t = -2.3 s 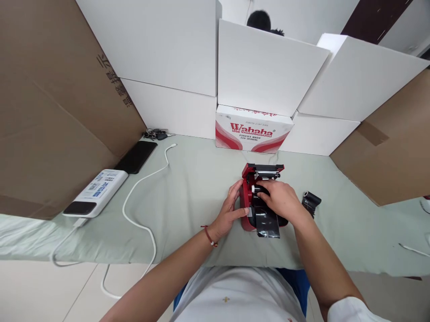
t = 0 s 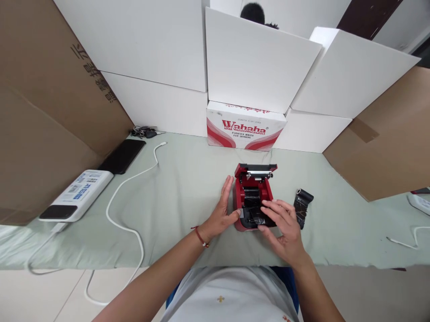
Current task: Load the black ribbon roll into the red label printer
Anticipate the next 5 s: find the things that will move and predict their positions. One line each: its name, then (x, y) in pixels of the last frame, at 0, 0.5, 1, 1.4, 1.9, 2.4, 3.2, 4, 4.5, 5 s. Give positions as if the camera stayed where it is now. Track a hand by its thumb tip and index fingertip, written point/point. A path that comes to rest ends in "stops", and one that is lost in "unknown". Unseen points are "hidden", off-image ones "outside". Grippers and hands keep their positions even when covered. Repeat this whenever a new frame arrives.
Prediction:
black ribbon roll: (252, 195) (252, 195) (253, 194) (298, 205) (272, 241) stops
black ribbon roll: (304, 199) (304, 199) (304, 199) (302, 198) (301, 198) (310, 218) (253, 197) hidden hidden (256, 217)
left hand: (242, 210)/(233, 178) (242, 209)/(235, 178) (242, 210)/(236, 178) (242, 209)/(237, 178) (241, 208)/(237, 178) (242, 207)/(238, 178) (253, 237)/(262, 216) (236, 212)/(246, 192) (241, 211)/(244, 194) (243, 212)/(235, 178)
right hand: (265, 222)/(260, 208) (263, 200)/(249, 195) (256, 196)/(252, 191) (297, 199)/(294, 195) (299, 196)/(301, 188) (312, 221)/(297, 210) (257, 193)/(248, 186) (280, 196)/(262, 196) (273, 205)/(262, 197) (275, 231)/(262, 223)

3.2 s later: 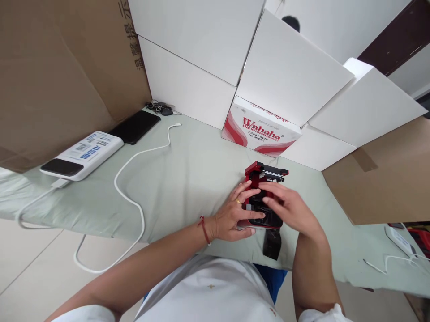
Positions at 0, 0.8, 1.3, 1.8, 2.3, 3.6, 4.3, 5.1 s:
black ribbon roll: (272, 240) (272, 240) (272, 240) (272, 240) (272, 240) (278, 220) (269, 195) (258, 191)
black ribbon roll: (261, 197) hidden hidden (261, 216) (257, 195) (310, 225) stops
left hand: (254, 234)/(266, 216) (245, 207)/(257, 191) (248, 208)/(253, 192) (248, 209)/(245, 176) (245, 197)/(245, 175) (244, 186)/(245, 178) stops
right hand: (267, 194)/(258, 185) (286, 201)/(267, 198) (278, 209)/(268, 199) (276, 233)/(266, 223) (266, 196)/(260, 195) (276, 213)/(271, 205) (265, 199)/(260, 190) (262, 185)/(258, 180)

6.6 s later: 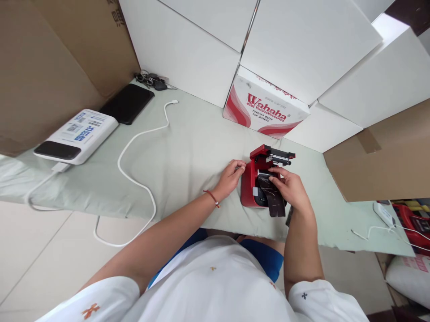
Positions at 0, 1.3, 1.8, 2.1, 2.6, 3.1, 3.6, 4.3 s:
red and black label printer: (261, 180) (270, 182) (268, 182) (268, 182) (264, 183) stops
black ribbon roll: (268, 180) (275, 197) (275, 197) (275, 197) (275, 197) (275, 197) (261, 181) (277, 210)
left hand: (243, 167)/(246, 169) (258, 209)/(268, 190) (252, 186)/(262, 185) (254, 188)/(257, 171) (255, 188)/(240, 155) (256, 188)/(248, 157) stops
right hand: (269, 177)/(266, 172) (300, 180)/(281, 176) (289, 187)/(274, 185) (288, 197)/(281, 187) (276, 212)/(271, 205) (280, 188)/(272, 188) (264, 180)/(259, 175) (281, 198)/(280, 192)

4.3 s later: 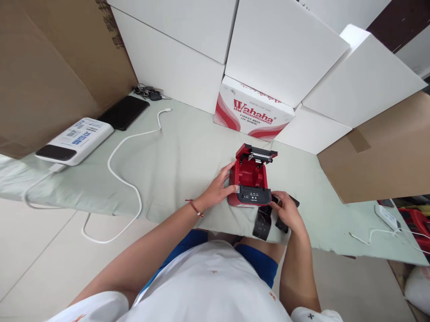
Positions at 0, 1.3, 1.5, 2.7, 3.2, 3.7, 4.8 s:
black ribbon roll: (267, 211) (259, 218) stops
black ribbon roll: (293, 203) (255, 174) (253, 173) (250, 182) (253, 191) stops
left hand: (239, 186)/(236, 162) (238, 186)/(236, 162) (243, 204)/(247, 177) (244, 207)/(256, 204) (236, 193)/(243, 176) (235, 188)/(244, 176) (241, 188)/(233, 158)
right hand: (270, 199)/(271, 193) (254, 177)/(250, 168) (251, 175)/(248, 166) (278, 159)/(277, 146) (270, 184)/(257, 179) (265, 188)/(257, 180) (260, 208)/(252, 202)

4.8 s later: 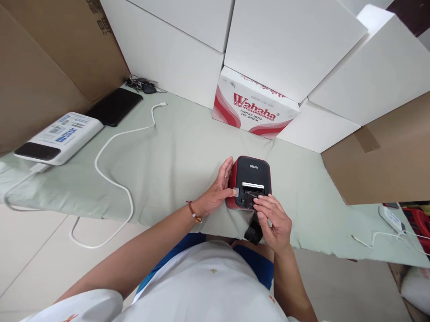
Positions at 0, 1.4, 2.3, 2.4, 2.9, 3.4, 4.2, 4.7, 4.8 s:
black ribbon roll: (255, 228) (255, 228) (286, 206) (276, 190) (253, 179) (249, 183) (255, 199) stops
black ribbon roll: (250, 199) (297, 204) (293, 211) stops
left hand: (239, 191)/(232, 157) (239, 191)/(237, 164) (238, 190)/(237, 164) (238, 190)/(237, 164) (238, 194)/(240, 169) (245, 219)/(255, 206) (231, 193)/(242, 174) (236, 193)/(243, 178) (237, 194)/(242, 174)
right hand: (259, 213)/(251, 207) (297, 207)/(296, 199) (282, 210)/(275, 198) (274, 194)/(269, 182) (254, 177)/(246, 167) (283, 161)/(278, 156) (279, 190)/(265, 186) (275, 193)/(265, 187) (274, 201)/(263, 193)

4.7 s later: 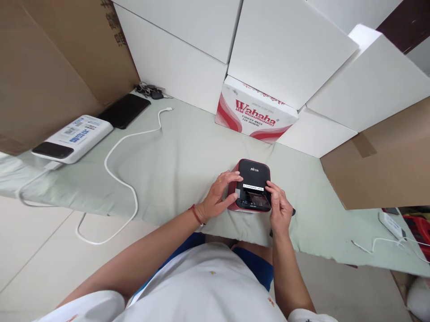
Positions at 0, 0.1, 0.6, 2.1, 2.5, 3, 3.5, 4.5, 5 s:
black ribbon roll: (256, 199) (256, 199) (256, 199) (251, 182) (295, 205) (258, 227) stops
black ribbon roll: (292, 212) (292, 212) (292, 212) (292, 212) (292, 212) (284, 212) (296, 232) (251, 181) (247, 186)
left hand: (237, 194)/(244, 179) (238, 194)/(243, 176) (240, 192)/(238, 165) (240, 189)/(238, 166) (240, 189)/(238, 168) (239, 188)/(238, 168) (239, 187)/(238, 168) (242, 213)/(253, 201) (245, 219)/(254, 207)
right hand: (275, 195)/(265, 189) (273, 202)/(263, 195) (264, 215)/(255, 209) (255, 183)/(250, 175) (295, 207)/(294, 197) (282, 206)/(280, 200) (294, 232)/(288, 222) (253, 179)/(247, 171) (286, 160)/(287, 151)

